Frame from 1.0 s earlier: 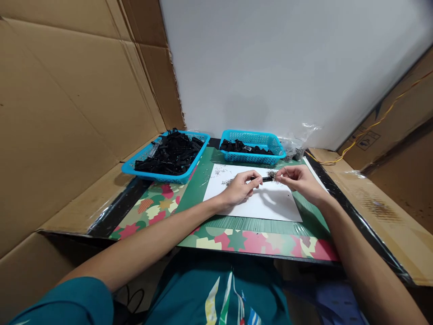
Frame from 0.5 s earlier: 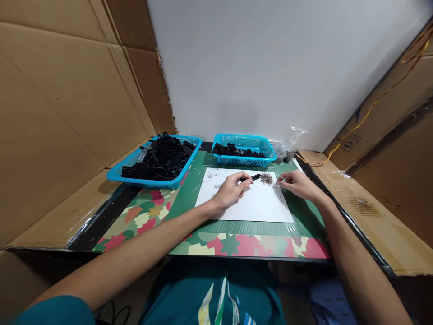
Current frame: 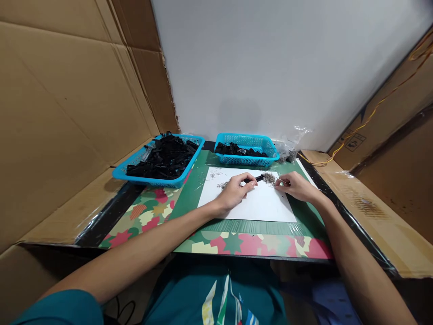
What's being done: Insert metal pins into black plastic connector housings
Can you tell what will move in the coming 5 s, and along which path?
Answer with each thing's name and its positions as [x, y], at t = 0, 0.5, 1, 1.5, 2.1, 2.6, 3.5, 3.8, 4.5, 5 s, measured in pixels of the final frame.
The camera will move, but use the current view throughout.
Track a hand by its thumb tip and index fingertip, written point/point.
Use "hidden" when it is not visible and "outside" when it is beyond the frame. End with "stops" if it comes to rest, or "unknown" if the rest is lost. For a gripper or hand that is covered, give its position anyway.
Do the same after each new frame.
black plastic connector housing: [256, 179] [257, 178] [238, 169] [237, 171] [245, 178] [243, 179] [254, 174] [255, 175] [253, 189] [254, 185]
left hand: [260, 181]/[256, 186] [260, 181]/[256, 185] [246, 167]/[246, 171] [247, 170]/[247, 174] [260, 182]/[255, 181] [256, 180]/[252, 183] [258, 187]/[254, 169] [258, 187]/[255, 171] [258, 182]/[263, 191] [258, 188]/[254, 181]
right hand: [277, 186]/[278, 190] [282, 180]/[279, 183] [255, 189]/[254, 190] [250, 192]/[250, 195] [256, 180]/[258, 184] [255, 181]/[256, 186] [262, 184]/[258, 187] [260, 186]/[256, 190] [259, 187]/[255, 186] [260, 186]/[259, 188]

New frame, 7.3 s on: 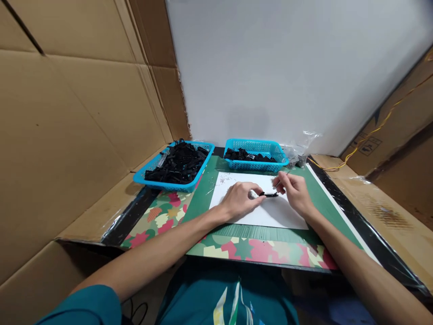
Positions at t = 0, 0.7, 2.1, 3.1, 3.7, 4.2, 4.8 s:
black plastic connector housing: [269, 195] [253, 150] hidden hidden hidden hidden hidden
black plastic connector housing: hidden hidden hidden [256, 175] [260, 181] [256, 181] [256, 196]
left hand: [264, 196]/[263, 194] [253, 145]/[253, 144] [187, 158]/[184, 156] [257, 177]/[250, 175] [259, 181]/[260, 179] [258, 186]/[259, 174] [264, 188]/[262, 186]
right hand: [279, 172]/[275, 188] [282, 173]/[292, 189] [288, 187]/[289, 191] [279, 185]/[281, 190] [280, 196]/[282, 198] [280, 196]/[279, 198] [277, 194]/[280, 197]

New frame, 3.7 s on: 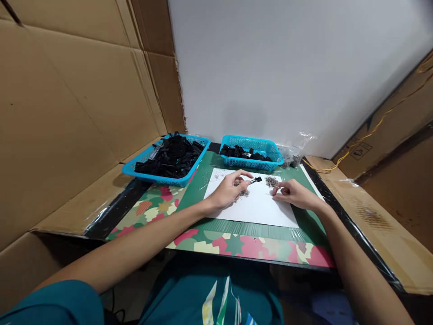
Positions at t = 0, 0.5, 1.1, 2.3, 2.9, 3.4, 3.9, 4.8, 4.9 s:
black plastic connector housing: [254, 181] [250, 180] [249, 195] [249, 198] [255, 189] [250, 180] [254, 182] [256, 182] [258, 182]
left hand: [253, 180]/[254, 178] [252, 185]/[254, 173] [258, 187]/[256, 185] [259, 187]/[255, 191] [254, 182]/[255, 176] [247, 172]/[243, 180] [256, 190]/[256, 186] [257, 193]/[258, 193] [258, 193]/[259, 194]
right hand: [272, 196]/[274, 198] [273, 196]/[272, 198] [270, 194]/[273, 197] [261, 190]/[257, 191] [264, 194]/[265, 197] [265, 195]/[264, 199] [264, 197]/[266, 201] [262, 195]/[266, 197] [261, 194]/[265, 195]

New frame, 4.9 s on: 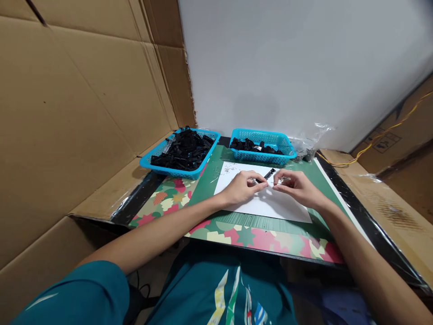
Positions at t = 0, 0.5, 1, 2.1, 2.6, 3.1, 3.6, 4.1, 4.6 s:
black plastic connector housing: [268, 174] [266, 185] [269, 177] [270, 189] stops
left hand: [269, 185]/[269, 186] [271, 190]/[269, 191] [271, 184]/[269, 188] [272, 193]/[268, 198] [271, 192]/[265, 204] [271, 197]/[271, 201] [273, 199]/[268, 205] stops
right hand: [272, 187]/[276, 188] [269, 190]/[273, 189] [270, 183]/[270, 189] [278, 188]/[278, 196] [276, 188]/[273, 193] [277, 189]/[275, 194] [285, 167]/[282, 182] [275, 183]/[277, 185] [272, 187]/[276, 192]

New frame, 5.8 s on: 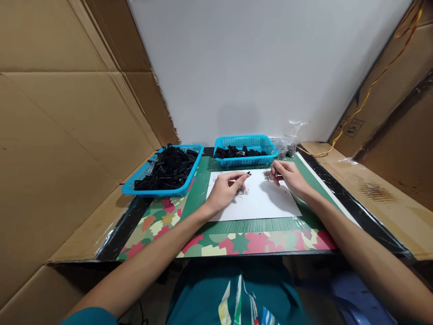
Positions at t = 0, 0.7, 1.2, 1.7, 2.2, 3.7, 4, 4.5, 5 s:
black plastic connector housing: [246, 176] [236, 166] [239, 167] [240, 170] [242, 172] [246, 179] [245, 179] [245, 174] [250, 174]
left hand: [249, 177]/[250, 179] [239, 171]/[239, 176] [241, 174]/[244, 178] [243, 175]/[245, 180] [244, 177]/[246, 182] [254, 183]/[250, 189] [252, 186]/[250, 190] [246, 181]/[248, 172] [251, 185]/[250, 169]
right hand: [272, 161]/[274, 175] [279, 180]/[285, 183] [278, 183]/[283, 184] [263, 182]/[268, 185] [251, 190]/[250, 192] [252, 184]/[252, 187] [252, 186]/[252, 189] [258, 183]/[255, 184] [258, 187]/[252, 189]

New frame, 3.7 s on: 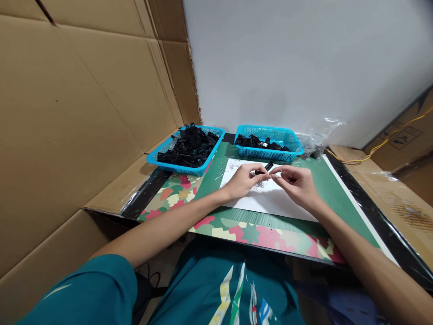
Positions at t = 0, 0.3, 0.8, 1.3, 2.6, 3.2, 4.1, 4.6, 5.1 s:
black plastic connector housing: [267, 169] [265, 168] [266, 164] [271, 165] [271, 171] [269, 178] [276, 186] [272, 186] [271, 186]
thin metal pick tool: hidden hidden hidden hidden hidden hidden [297, 163] [285, 169] [283, 169]
left hand: [276, 175]/[269, 180] [271, 177]/[268, 181] [267, 171]/[269, 162] [271, 176]/[272, 159] [270, 172]/[276, 172] [273, 183]/[269, 169] [271, 189]/[270, 187] stops
right hand: [272, 175]/[270, 178] [272, 177]/[269, 180] [278, 175]/[274, 176] [277, 180]/[269, 181] [275, 179]/[268, 178] [276, 177]/[273, 181] [289, 163]/[282, 175] [274, 168]/[277, 183] [272, 170]/[277, 187]

